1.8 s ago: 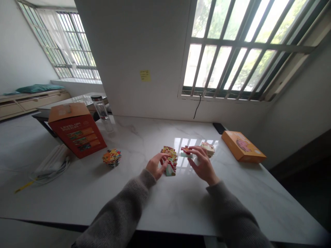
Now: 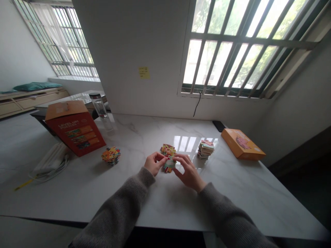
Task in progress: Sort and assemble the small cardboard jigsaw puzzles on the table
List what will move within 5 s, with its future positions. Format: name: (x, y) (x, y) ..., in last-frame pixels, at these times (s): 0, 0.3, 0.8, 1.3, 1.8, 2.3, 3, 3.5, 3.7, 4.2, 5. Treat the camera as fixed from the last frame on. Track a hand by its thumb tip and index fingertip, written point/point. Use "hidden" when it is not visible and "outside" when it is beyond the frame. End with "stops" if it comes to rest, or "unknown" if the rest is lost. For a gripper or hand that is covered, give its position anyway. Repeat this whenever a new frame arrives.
pale green jigsaw piece with red edge: (170, 163) (173, 161) (206, 143) stops
multicolored striped jigsaw piece: (168, 169) (168, 169) (168, 169) (166, 166) (170, 164) (172, 167) (104, 150) (110, 153) stops
left hand: (169, 158)/(165, 159) (167, 156)/(166, 157) (167, 167)/(170, 161) (163, 171)/(169, 156) (166, 170)/(166, 159) (171, 174)/(172, 161) (105, 156)/(98, 152) (106, 157)/(102, 151) (119, 161)/(118, 154) (166, 170)/(169, 158) (163, 157)/(160, 160)
right hand: (174, 168)/(172, 160) (177, 164)/(174, 159) (212, 147)/(210, 143) (190, 157)/(186, 153) (176, 163)/(174, 157) (176, 161)/(176, 159) (178, 162)/(175, 156) (178, 162)/(176, 156) (178, 162)/(175, 157) (174, 165)/(174, 160) (170, 167)/(170, 155)

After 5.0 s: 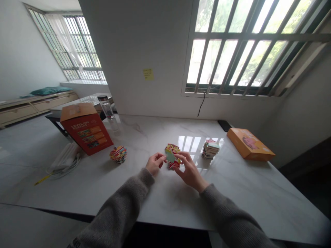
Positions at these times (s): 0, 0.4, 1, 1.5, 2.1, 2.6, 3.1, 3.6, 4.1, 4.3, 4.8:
mint green jigsaw piece: (170, 157) (173, 159) (211, 142) stops
red and white barn jigsaw piece: (175, 165) (175, 165) (175, 165) (175, 165) (175, 163) (173, 160) (163, 158) (113, 153) (117, 152) stops
left hand: (167, 156)/(165, 159) (171, 161)/(169, 163) (169, 160)/(170, 161) (169, 164)/(169, 161) (172, 167)/(170, 162) (172, 169)/(172, 155) (162, 164)/(161, 154) (116, 155)/(109, 151) (154, 162)/(155, 158) (174, 169)/(172, 161) (172, 161)/(172, 156)
right hand: (175, 166)/(175, 155) (176, 165)/(173, 159) (216, 146)/(213, 142) (188, 158)/(184, 152) (182, 160)/(181, 158) (180, 160)/(184, 163) (183, 159)/(182, 159) (182, 161)/(180, 159) (181, 164)/(179, 159) (180, 166)/(178, 158) (180, 162)/(176, 156)

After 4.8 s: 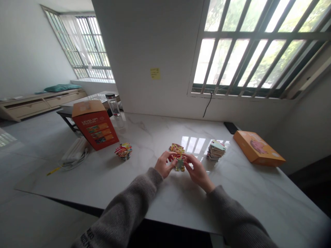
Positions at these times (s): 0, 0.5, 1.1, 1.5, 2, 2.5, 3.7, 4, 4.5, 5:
pale green jigsaw piece with yellow edge: (179, 163) (177, 160) (179, 160) (182, 157) (218, 143) stops
lime green and red jigsaw piece: hidden hidden (180, 166) (180, 166) (180, 166) (180, 166) (171, 157) (125, 145) stops
left hand: (177, 161)/(177, 156) (176, 157)/(172, 159) (177, 159)/(173, 161) (176, 157)/(174, 160) (177, 161)/(176, 161) (175, 163)/(175, 159) (166, 165)/(166, 155) (127, 152)/(121, 145) (121, 152)/(116, 146) (161, 164)/(164, 160)
right hand: (185, 162)/(181, 156) (184, 164)/(182, 154) (184, 165)/(180, 157) (187, 163)/(184, 155) (223, 147)/(222, 143) (218, 149)/(215, 145) (184, 162)/(183, 159) (183, 163)/(181, 161) (184, 162)/(182, 160) (182, 167)/(180, 158)

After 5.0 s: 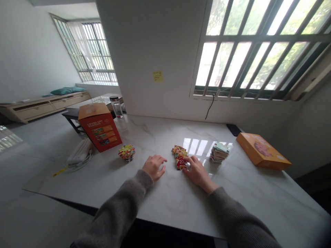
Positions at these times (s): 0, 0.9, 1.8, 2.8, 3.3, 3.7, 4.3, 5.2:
red jigsaw piece with white markings: (181, 163) (180, 163) (221, 147) stops
red jigsaw piece with blue patch: hidden hidden (181, 163) (183, 164) (181, 166) (178, 164) (124, 151) (127, 150)
left hand: (163, 166)/(166, 163) (179, 161)/(175, 162) (176, 161)/(177, 161) (180, 171)/(182, 160) (179, 173)/(181, 162) (178, 170)/(177, 163) (125, 150)/(123, 148) (179, 168)/(182, 155)
right hand: (184, 169)/(183, 160) (182, 169)/(181, 162) (228, 149)/(226, 145) (186, 163)/(187, 164) (185, 162)/(185, 160) (183, 163)/(183, 158) (184, 165)/(182, 160) (185, 165)/(185, 158)

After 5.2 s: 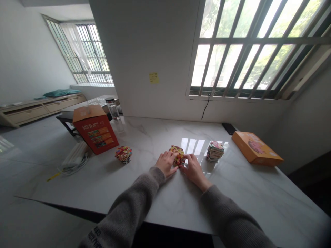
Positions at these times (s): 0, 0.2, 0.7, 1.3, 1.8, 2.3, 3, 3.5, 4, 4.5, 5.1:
red and yellow jigsaw piece: (180, 161) (180, 161) (179, 161) (180, 160) (133, 148) (122, 152) (123, 151) (123, 151) hidden hidden hidden
yellow-green jigsaw piece: hidden hidden hidden (179, 163) (179, 163) (179, 163) (179, 162) (154, 151) (122, 149) stops
left hand: (177, 168)/(179, 155) (177, 167)/(180, 155) (176, 167)/(181, 159) (178, 170)/(179, 157) (135, 151)/(133, 149) (124, 153)/(121, 151) (177, 168)/(177, 161) (153, 154)/(152, 151) (123, 152)/(120, 151) (152, 158)/(154, 155) (178, 169)/(178, 160)
right hand: (182, 165)/(182, 158) (183, 164)/(181, 154) (184, 164)/(181, 155) (185, 159)/(186, 161) (184, 162)/(182, 159) (188, 159)/(185, 157) (183, 160)/(186, 164) (183, 161)/(183, 163) (183, 161)/(182, 160) (181, 165)/(181, 154) (183, 164)/(182, 158)

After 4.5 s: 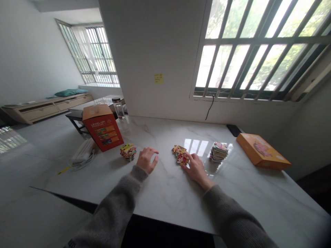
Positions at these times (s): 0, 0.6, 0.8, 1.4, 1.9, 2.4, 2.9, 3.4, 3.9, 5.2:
pink and red jigsaw piece: (183, 159) (182, 162) (183, 162) (182, 162) (127, 147) stops
coral and white jigsaw piece: hidden hidden hidden hidden (182, 158) (183, 159) (185, 159) (178, 160) (167, 162) (171, 163)
teal multicolored jigsaw piece: hidden hidden hidden hidden hidden hidden hidden (184, 161) (184, 159) (173, 169)
left hand: (156, 156)/(158, 154) (181, 168)/(181, 160) (180, 167)/(181, 159) (182, 167)/(181, 159) (129, 149)/(126, 146) (126, 150)/(125, 147) (171, 164)/(173, 158) (176, 166)/(176, 156) (166, 166)/(166, 159) (173, 181)/(173, 159)
right hand: (184, 164)/(184, 154) (186, 164)/(185, 158) (187, 164)/(184, 158) (186, 161)/(188, 164) (183, 163)/(182, 163) (189, 158)/(188, 158) (185, 160)/(188, 158) (188, 158)/(188, 161) (186, 163)/(186, 156) (175, 166)/(174, 163)

